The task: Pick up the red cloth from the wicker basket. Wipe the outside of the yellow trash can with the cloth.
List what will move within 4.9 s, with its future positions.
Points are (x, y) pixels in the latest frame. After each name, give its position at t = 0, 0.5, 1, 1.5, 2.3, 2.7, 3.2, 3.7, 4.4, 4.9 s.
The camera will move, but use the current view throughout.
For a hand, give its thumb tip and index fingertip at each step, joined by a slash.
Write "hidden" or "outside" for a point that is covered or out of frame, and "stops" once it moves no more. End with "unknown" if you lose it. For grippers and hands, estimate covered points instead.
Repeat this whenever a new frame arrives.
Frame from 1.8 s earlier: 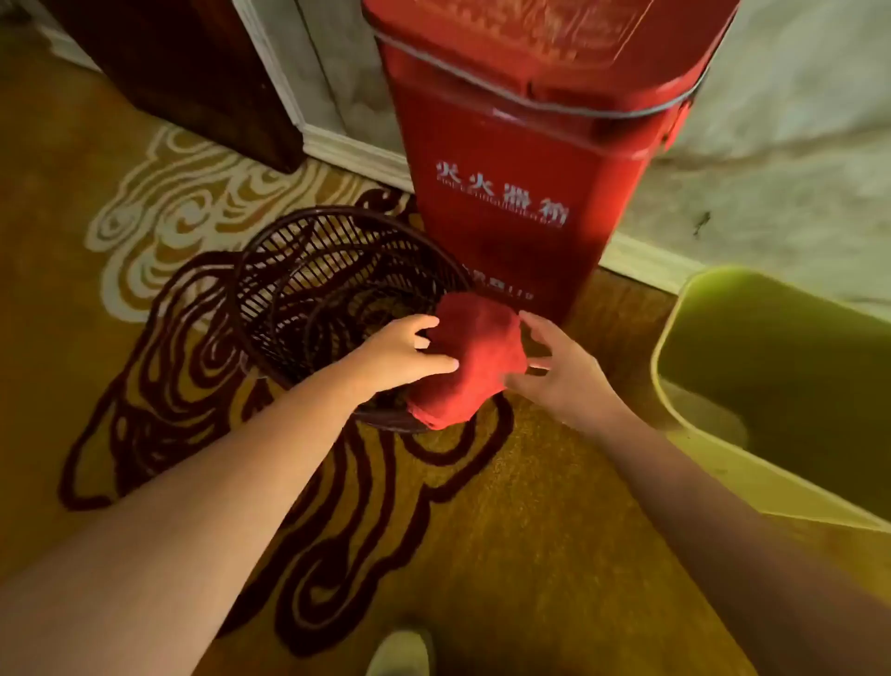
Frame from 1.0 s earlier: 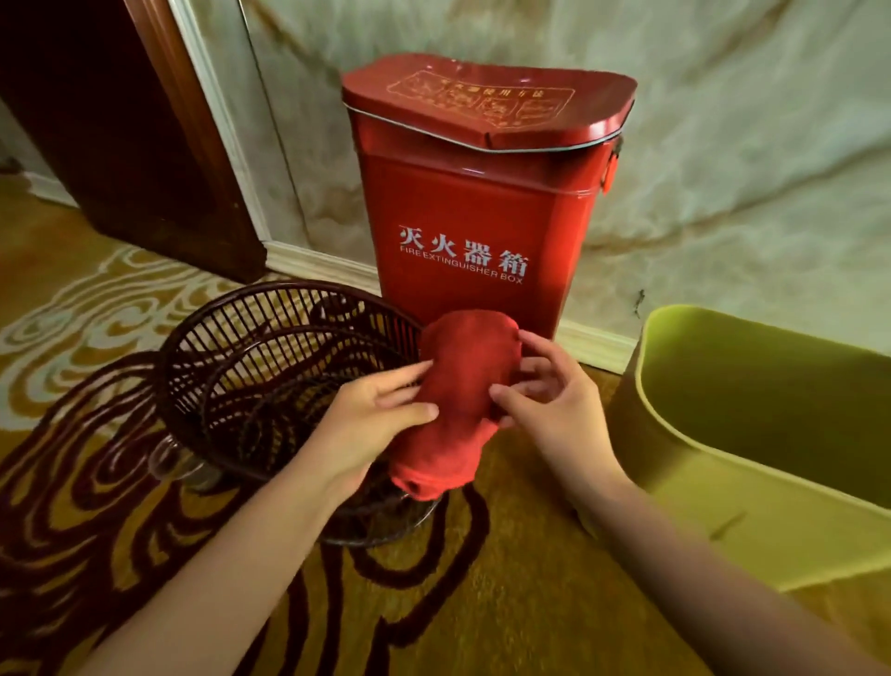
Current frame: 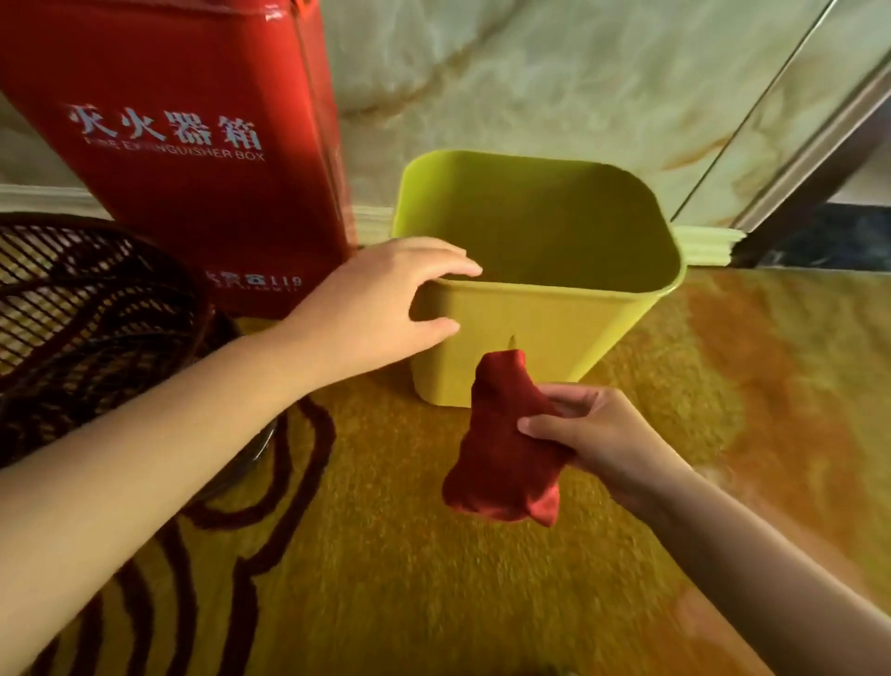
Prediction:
red cloth: (505, 446) (590, 441) (644, 372) (476, 247) (512, 254) (570, 326) (571, 245) (563, 238) (625, 195) (643, 269)
yellow trash can: (529, 279) (534, 277) (469, 320) (462, 317) (468, 299) (472, 288) (523, 280) (506, 276) (568, 248) (521, 226)
left hand: (463, 317)/(488, 262) (488, 244)/(499, 242) (406, 248)/(427, 234) (376, 235)/(402, 220) (383, 236)/(409, 209) (418, 217)/(450, 195) (475, 210)/(525, 156) (489, 159)/(502, 156) (507, 189)/(529, 147) (461, 169)/(466, 135)
right hand: (514, 428)/(509, 400) (627, 411)/(618, 382) (701, 328)/(714, 304) (468, 275)/(456, 239) (451, 237)/(457, 200) (538, 302)/(543, 275) (515, 236)/(547, 179) (526, 241)/(532, 193) (577, 165)/(597, 117) (633, 254)/(645, 242)

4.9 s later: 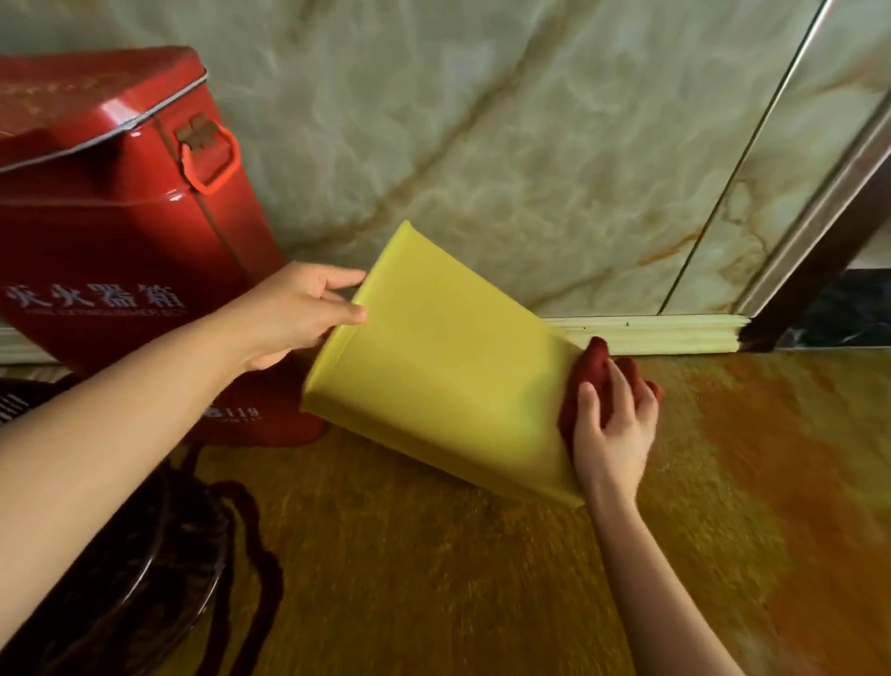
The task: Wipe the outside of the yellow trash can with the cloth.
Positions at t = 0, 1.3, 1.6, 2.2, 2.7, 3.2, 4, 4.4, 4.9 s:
red cloth: (604, 397) (525, 355) (514, 360) (466, 362) (499, 389) (556, 429) (573, 360) (566, 363) (514, 347)
yellow trash can: (445, 369) (428, 379) (424, 403) (422, 375) (424, 368) (444, 369) (484, 386) (470, 370) (413, 412)
left hand: (368, 320)/(380, 279) (429, 327)/(428, 333) (418, 327)/(445, 279) (378, 356)/(418, 310) (411, 349)/(451, 298) (450, 360)/(459, 295) (519, 322)/(511, 325) (411, 361)/(442, 314) (453, 299)/(479, 294)
right hand: (588, 383)/(607, 362) (512, 316)/(501, 270) (460, 348)/(485, 287) (398, 352)/(408, 298) (447, 354)/(459, 306) (515, 386)/(537, 349) (571, 353)/(587, 290) (544, 349)/(591, 302) (491, 345)/(507, 299)

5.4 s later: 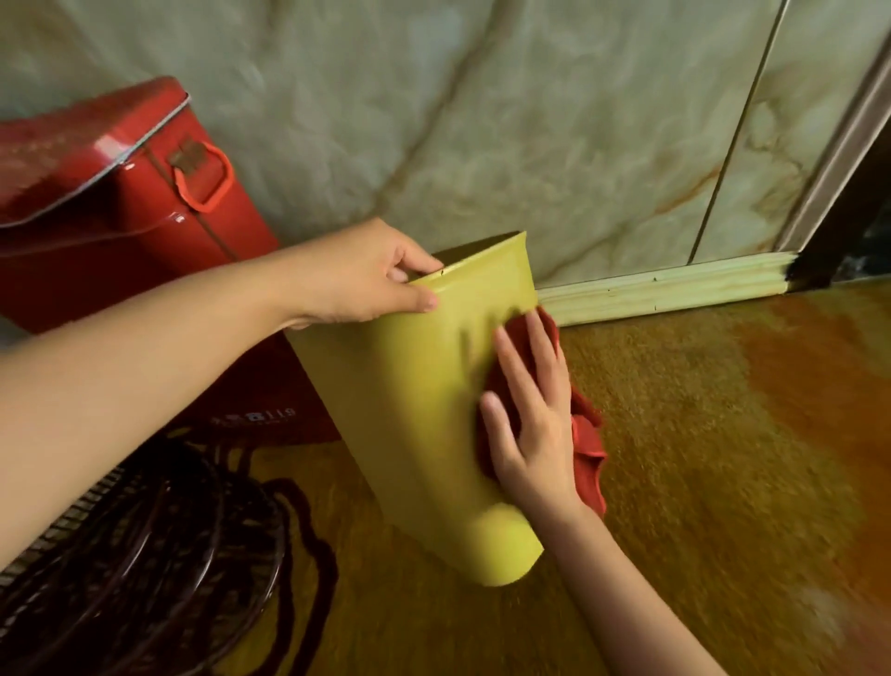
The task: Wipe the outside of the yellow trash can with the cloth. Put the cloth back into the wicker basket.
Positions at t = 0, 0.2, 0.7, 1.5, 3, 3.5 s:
red cloth: (540, 407) (538, 394) (563, 369) (618, 490) (254, 513) (116, 548)
yellow trash can: (434, 397) (427, 396) (459, 393) (473, 376) (487, 341) (487, 341)
left hand: (442, 302)/(464, 277) (387, 327)/(427, 304) (475, 306)/(464, 310) (464, 317)/(460, 313) (213, 522)/(233, 483) (65, 547)/(83, 521)
right hand: (486, 381)/(502, 321) (514, 358)/(557, 302) (545, 338)/(577, 292) (658, 450)/(627, 450) (296, 485)/(282, 431) (148, 477)/(140, 453)

